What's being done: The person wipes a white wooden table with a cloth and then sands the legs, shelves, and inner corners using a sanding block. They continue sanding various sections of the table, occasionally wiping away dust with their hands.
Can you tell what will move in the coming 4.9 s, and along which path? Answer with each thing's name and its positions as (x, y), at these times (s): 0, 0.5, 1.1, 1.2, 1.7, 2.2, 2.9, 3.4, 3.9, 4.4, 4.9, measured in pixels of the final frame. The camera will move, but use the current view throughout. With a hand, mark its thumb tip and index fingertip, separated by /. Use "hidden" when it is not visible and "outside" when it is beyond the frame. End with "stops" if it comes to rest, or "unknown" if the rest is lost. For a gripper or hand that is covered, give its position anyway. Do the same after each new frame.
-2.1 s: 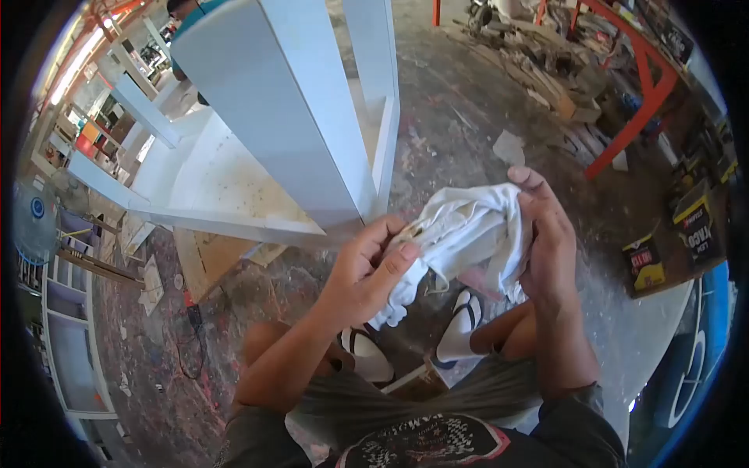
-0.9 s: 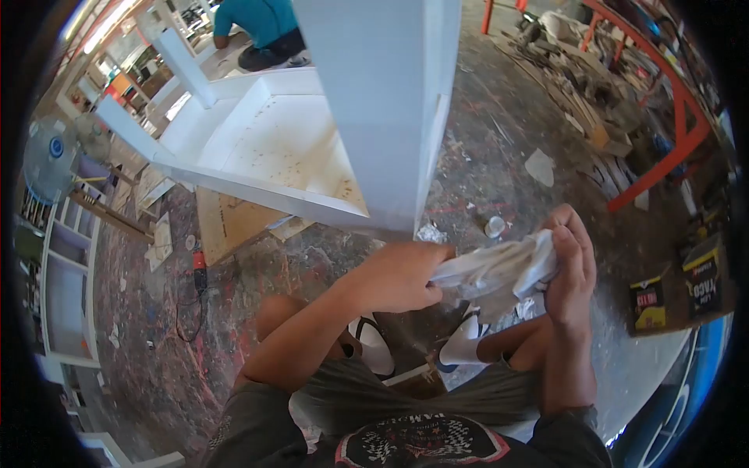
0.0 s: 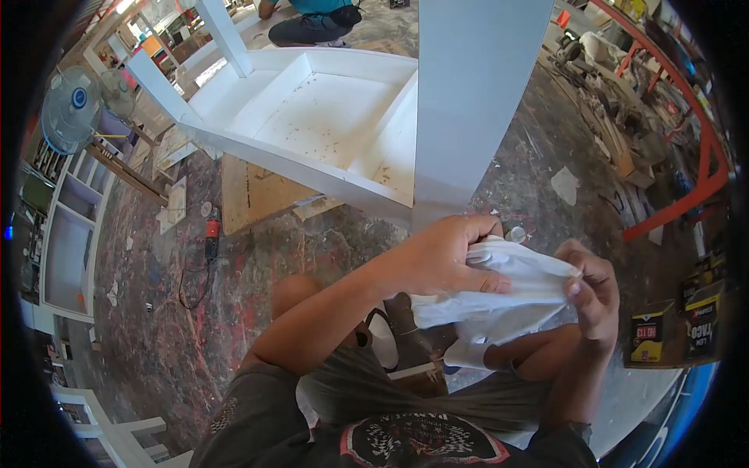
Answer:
white cloth rag: (515, 292) (515, 256) (425, 247) (416, 250) (473, 254) (506, 262) (585, 268) (621, 305) (599, 277) (439, 328) (439, 328)
left hand: (508, 290)/(490, 262) (488, 250)/(465, 253) (478, 223)/(520, 222) (465, 230)/(519, 228) (463, 198)/(483, 198) (525, 255)/(522, 221) (488, 271)/(479, 252) (465, 283)/(456, 265) (470, 286)/(459, 274) (453, 343)/(458, 330) (375, 155)/(364, 141)
right hand: (568, 286)/(567, 294) (627, 225)/(612, 233) (532, 275)/(551, 227) (528, 294)/(543, 237) (588, 241)/(563, 248) (567, 240)/(581, 211) (669, 264)/(638, 216) (692, 276)/(683, 239) (665, 235)/(658, 219) (622, 259)/(611, 265) (527, 279)/(531, 276)

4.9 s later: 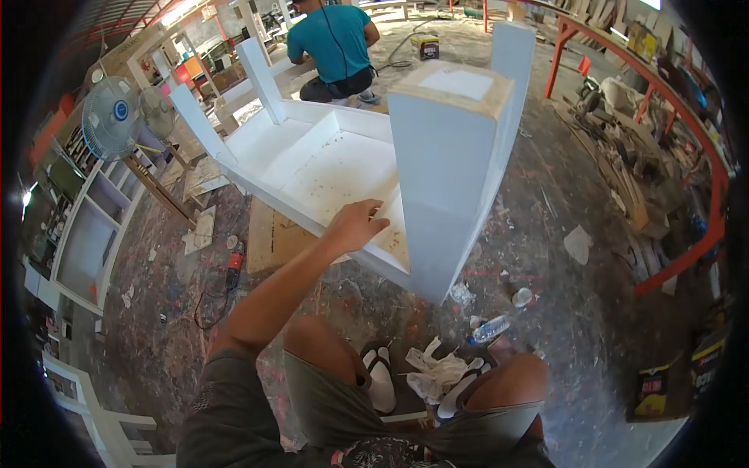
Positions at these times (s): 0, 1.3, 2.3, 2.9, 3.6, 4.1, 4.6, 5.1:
reddish wooden sanding block: (503, 350) (461, 296) (278, 240) (291, 247) (276, 233) (290, 243) (307, 255) (310, 207)
white wooden table: (357, 175) (356, 188) (401, 199) (398, 209) (405, 219) (401, 217) (391, 208) (388, 224)
left hand: (386, 222)/(378, 208) (294, 191)/(283, 178) (272, 194)/(249, 181) (276, 194)/(250, 180) stops
right hand: (527, 339)/(532, 336) (455, 298)/(513, 188) (264, 239)/(262, 197) (283, 242)/(281, 200) (268, 235)/(265, 193) (285, 249)/(277, 209) (307, 255)/(299, 218) (313, 196)/(314, 160)

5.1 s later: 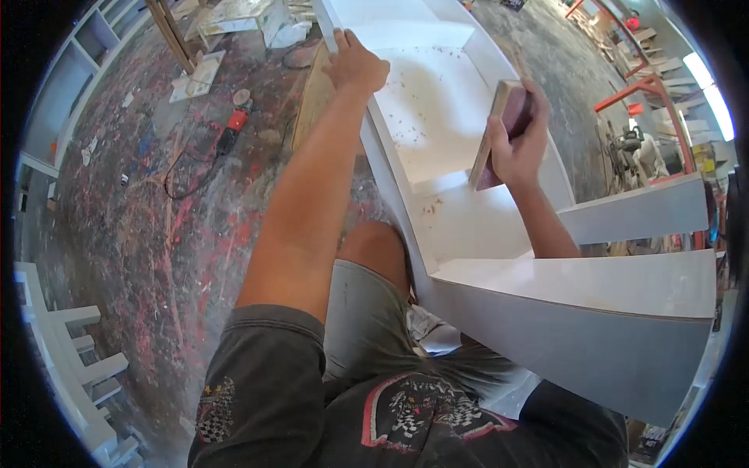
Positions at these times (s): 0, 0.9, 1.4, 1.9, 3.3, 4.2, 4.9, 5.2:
reddish wooden sanding block: (499, 132) (509, 171) (544, 140) (547, 140) (539, 160) (505, 146) (453, 174) (442, 174)
right hand: (495, 116)/(523, 84) (506, 157)/(520, 125) (551, 119)/(570, 98) (546, 129)/(560, 103) (555, 139)/(567, 121) (510, 126)/(526, 104) (452, 154)/(465, 125) (435, 157)/(449, 127)

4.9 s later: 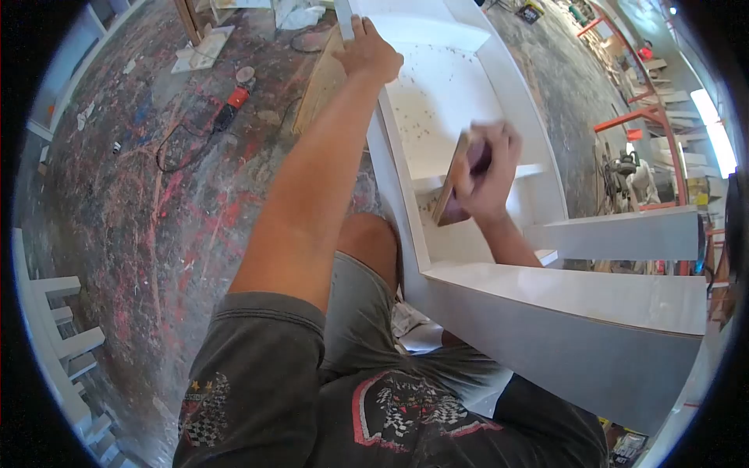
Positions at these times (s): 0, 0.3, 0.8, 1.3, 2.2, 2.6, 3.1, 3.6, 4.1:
reddish wooden sanding block: (459, 175) (448, 175) (492, 153) (457, 159) (476, 163) (450, 178) (443, 179) (473, 163) (502, 160)
right hand: (459, 156)/(477, 129) (443, 157)/(461, 129) (480, 125)/(520, 89) (446, 150)/(471, 116) (464, 145)/(495, 118) (445, 163)/(466, 134) (438, 161)/(455, 131) (469, 155)/(484, 132) (503, 149)/(520, 127)

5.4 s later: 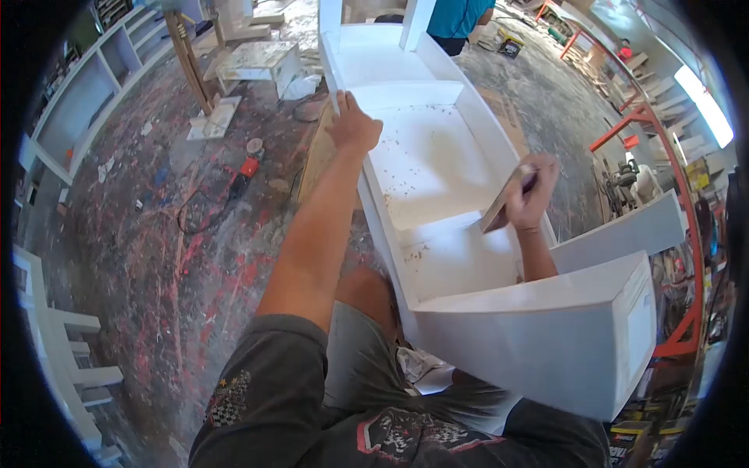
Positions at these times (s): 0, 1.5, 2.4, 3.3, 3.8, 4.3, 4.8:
reddish wooden sanding block: (506, 197) (522, 200) (493, 239) (490, 233) (470, 253) (484, 195) (451, 197)
white wooden table: (437, 187) (422, 195) (424, 207) (419, 216) (428, 209) (432, 197) (436, 190)
right hand: (516, 180)/(522, 163) (531, 155)/(538, 153) (490, 176)/(500, 172) (495, 150)/(506, 148) (464, 182)/(477, 180) (478, 167)/(495, 161) (444, 195)/(458, 189)

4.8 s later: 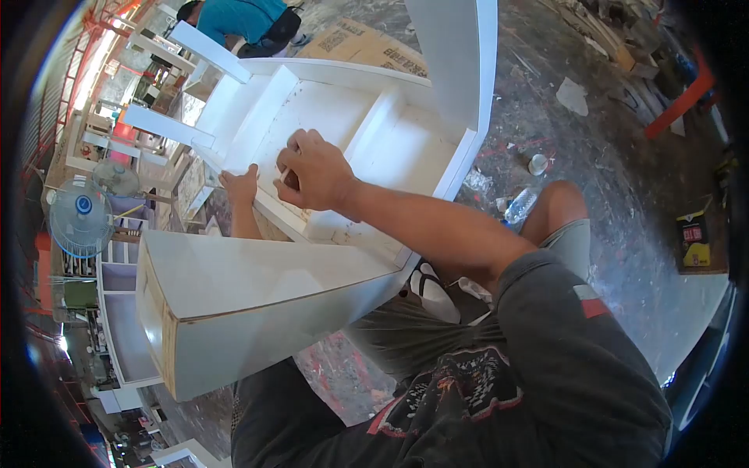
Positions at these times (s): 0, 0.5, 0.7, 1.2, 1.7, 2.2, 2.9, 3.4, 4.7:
reddish wooden sanding block: (290, 181) (273, 196) (254, 207) (328, 169) (361, 108) (510, 205) (516, 192) stops
white wooden table: (342, 152) (337, 151) (336, 148) (339, 153) (325, 155) (336, 137) stops
left hand: (257, 164)/(223, 171) (257, 167)/(226, 171) (255, 165)/(225, 170) (247, 166)/(211, 161) (257, 170)/(228, 169) (320, 184)/(310, 166) (347, 159)/(329, 168) (345, 170)/(335, 159) (353, 146)/(341, 146)
right hand: (283, 187)/(288, 171) (264, 200)/(269, 186) (246, 206)/(250, 190) (289, 135)/(300, 123) (327, 84)/(336, 71) (551, 145)/(524, 140) (557, 123)/(538, 129) (554, 126)/(540, 126) (546, 123)/(531, 124)

